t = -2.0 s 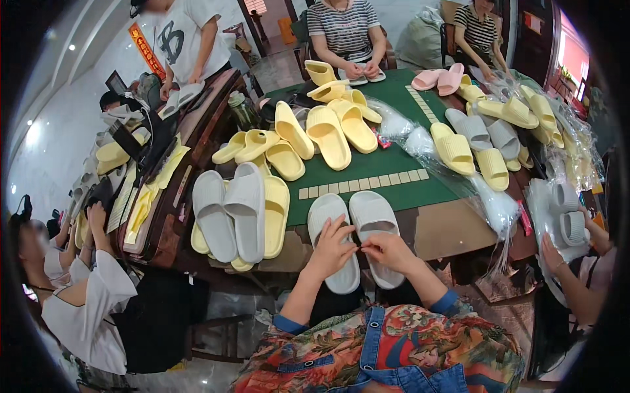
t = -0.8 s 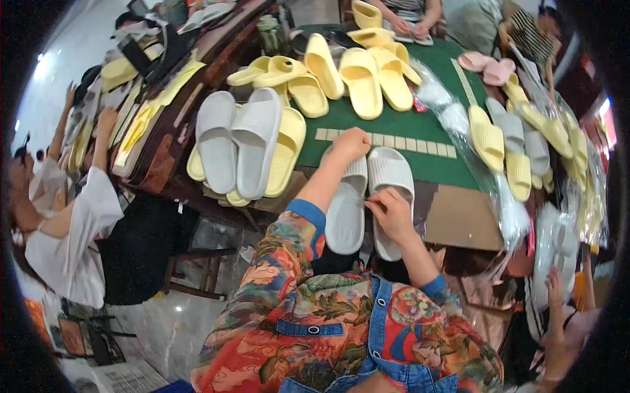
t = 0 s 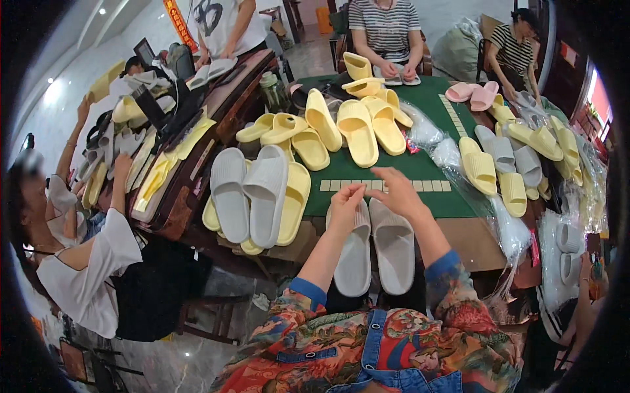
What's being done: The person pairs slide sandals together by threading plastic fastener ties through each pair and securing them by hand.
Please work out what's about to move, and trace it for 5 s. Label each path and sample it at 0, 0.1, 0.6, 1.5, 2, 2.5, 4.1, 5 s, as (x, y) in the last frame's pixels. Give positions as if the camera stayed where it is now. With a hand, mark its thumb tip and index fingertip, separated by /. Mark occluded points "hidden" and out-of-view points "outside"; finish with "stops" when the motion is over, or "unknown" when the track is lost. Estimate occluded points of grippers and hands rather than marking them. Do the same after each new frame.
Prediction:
clear plastic fastener tie: (365, 188) (366, 188) (380, 188) (375, 207) (373, 206) (375, 204) hidden hidden
left hand: (361, 188)/(362, 185) (360, 190)/(361, 185) (366, 246)/(355, 230) (362, 233)/(355, 217) (346, 230)/(345, 224) (323, 232)/(327, 239) (352, 250)/(346, 253) (353, 261)/(342, 265)
right hand: (374, 186)/(376, 179) (367, 191)/(368, 187) (392, 174)/(390, 183) (378, 194)/(379, 198) stops

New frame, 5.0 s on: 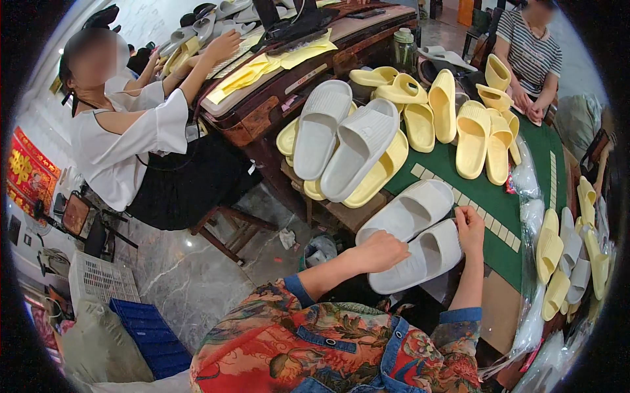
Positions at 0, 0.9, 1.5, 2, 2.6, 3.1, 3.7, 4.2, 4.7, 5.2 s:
gray slide sandal, left foot: (405, 213) (414, 211) (408, 214) (404, 215) (410, 212) (409, 213) (408, 214) (320, 116) (336, 111) (332, 122)
gray slide sandal, right foot: (418, 257) (420, 257) (420, 257) (419, 257) (419, 257) (419, 258) (418, 256) (352, 144) (355, 145) (363, 150)
left hand: (403, 260)/(390, 256) (407, 241)/(405, 234) (421, 250)/(424, 216) (397, 241)/(400, 236) (421, 237)/(423, 225) (418, 237)/(421, 222) (414, 237)/(417, 220) (340, 125)/(336, 113) (335, 144)/(330, 128) unknown
right hand: (459, 210)/(457, 212) (456, 210)/(456, 211) (450, 214)/(452, 208) (454, 213)/(454, 211) (454, 213)/(456, 207) (455, 213)/(455, 212) (474, 207)/(474, 211) (471, 208)/(471, 210) (470, 205)/(469, 208) (486, 207)/(481, 211)

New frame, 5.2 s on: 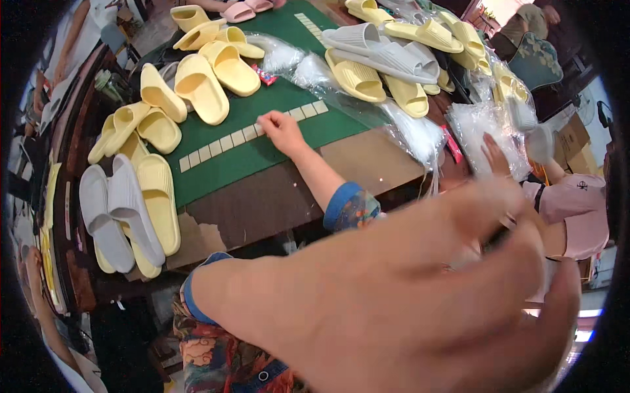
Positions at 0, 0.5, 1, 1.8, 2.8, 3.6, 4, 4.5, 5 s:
gray slide sandal, left foot: (367, 43) (367, 43) (281, 80) (245, 207) (243, 190) stops
gray slide sandal, right foot: (402, 62) (402, 62) (346, 101) (319, 168) (284, 171) stops
clear plastic fastener tie: hidden hidden hidden hidden hidden (393, 153) (401, 171) (244, 256) (287, 235)
left hand: (502, 302)/(540, 267) (242, 213)/(237, 204) (231, 205)/(222, 191) (199, 171)/(198, 174) (235, 212)/(218, 195) (391, 154)/(394, 159) (383, 196)/(382, 198) (237, 268)/(244, 271) (277, 242)/(273, 242)
right hand: (260, 120)/(261, 126) (424, 84)/(410, 83) (393, 109)/(383, 104) (338, 103)/(333, 106) (445, 161)/(447, 162) (388, 175)/(392, 172) (409, 126)/(412, 121) (411, 122)/(415, 115) (310, 233)/(303, 229)

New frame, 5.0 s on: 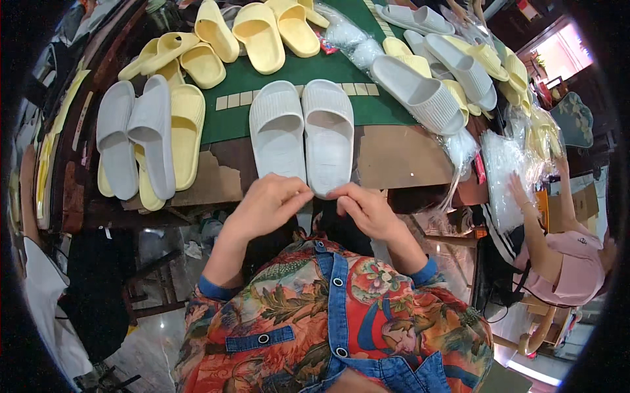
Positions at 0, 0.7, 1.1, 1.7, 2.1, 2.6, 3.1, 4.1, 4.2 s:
gray slide sandal, left foot: (278, 136) (278, 136) (278, 136) (278, 136) (285, 146) (296, 152) (292, 143) (290, 135) (291, 131)
gray slide sandal, right foot: (328, 138) (329, 137) (332, 135) (340, 127) stops
clear plastic fastener tie: (318, 196) (315, 121) (313, 122) (273, 66) (257, 84) (250, 88) (272, 89) (271, 76) (269, 72)
left hand: (309, 199)/(302, 199) (317, 80)/(306, 86) (339, 84)/(318, 80) (267, 50)/(269, 57) (267, 89)/(265, 94) (261, 91)/(258, 93) (274, 93)/(270, 95) (269, 73)/(268, 76) (266, 69)/(266, 72)
right hand: (341, 201)/(334, 195) (323, 113)/(318, 115) (313, 118)/(312, 117) (340, 136)/(334, 129) (319, 153)/(315, 151) (297, 144)/(301, 138) (281, 118)/(284, 106) (295, 119)/(292, 109) (306, 110)/(304, 102)

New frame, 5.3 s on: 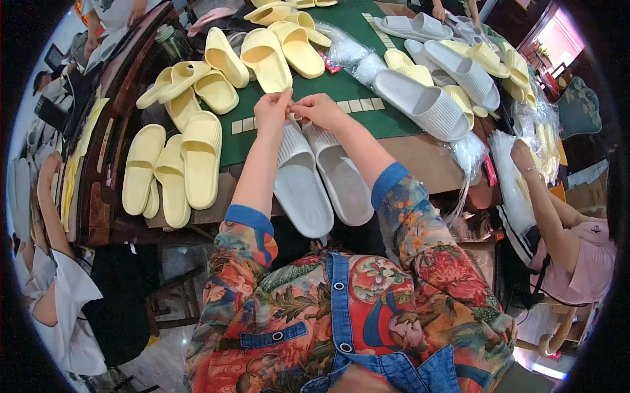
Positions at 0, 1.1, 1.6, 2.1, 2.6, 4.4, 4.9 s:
clear plastic fastener tie: (291, 101) (292, 96) (291, 91) (290, 97) (291, 100) (289, 109) (279, 108)
left hand: (289, 90)/(287, 96) (279, 112)/(284, 112) (279, 99)/(282, 98) (283, 102)/(283, 96) (286, 104)/(286, 97) (282, 106)/(285, 106) (252, 102)/(258, 105)
right hand: (289, 108)/(289, 113) (299, 100)/(292, 101) (300, 100)/(298, 101) (299, 101)/(298, 102) (299, 103)/(301, 105) (295, 111)/(293, 108) (295, 111)/(298, 112)

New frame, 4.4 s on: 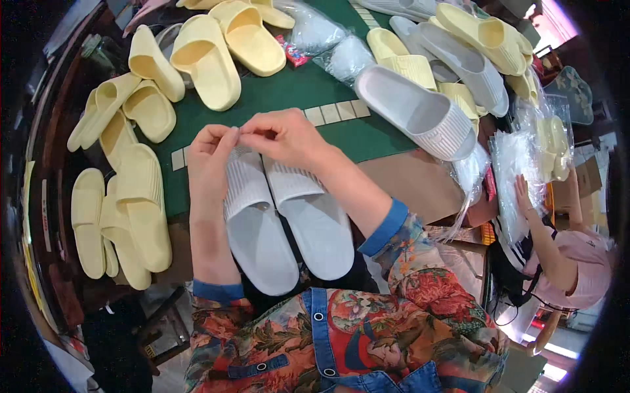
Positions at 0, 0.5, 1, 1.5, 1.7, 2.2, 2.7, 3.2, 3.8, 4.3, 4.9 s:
gray slide sandal, left foot: (258, 218) (258, 218) (258, 218) (251, 205) (253, 189) (74, 236) (77, 213) (78, 241) hidden hidden hidden
gray slide sandal, right foot: (310, 209) (310, 209) (310, 209) (311, 199) (310, 192) (124, 239) (119, 214) (117, 230) hidden hidden hidden
gray slide sandal, right foot: (415, 112) (415, 112) (415, 112) (415, 112) (415, 112) (415, 112) (415, 112) (415, 112) (407, 103) (393, 114) (287, 205)
gray slide sandal, left foot: (463, 67) (463, 67) (463, 67) (463, 67) (463, 67) (463, 67) (463, 67) (463, 67) (463, 67) (441, 71) (228, 182)
clear plastic fastener tie: (238, 133) (225, 133) (257, 147) (263, 132) (269, 109) hidden hidden hidden hidden hidden hidden
left hand: (227, 131)/(232, 130) (188, 130)/(197, 131) (162, 144)/(171, 138) (301, 200)/(274, 183) (293, 170)/(270, 157) (93, 242)/(81, 232) (98, 222)/(82, 217) (283, 234)/(274, 215) (279, 232)/(273, 219) (278, 233)/(272, 223) (238, 224)/(206, 203)
right hand: (246, 138)/(243, 132) (247, 138)/(252, 136) (260, 106)/(259, 113) (286, 88)/(284, 95) (298, 79)/(294, 87) (294, 89)/(295, 94) (284, 96)/(286, 98) (372, 74)/(376, 67) (467, 114)/(468, 104) (465, 124)/(465, 115) (285, 146)/(276, 140)

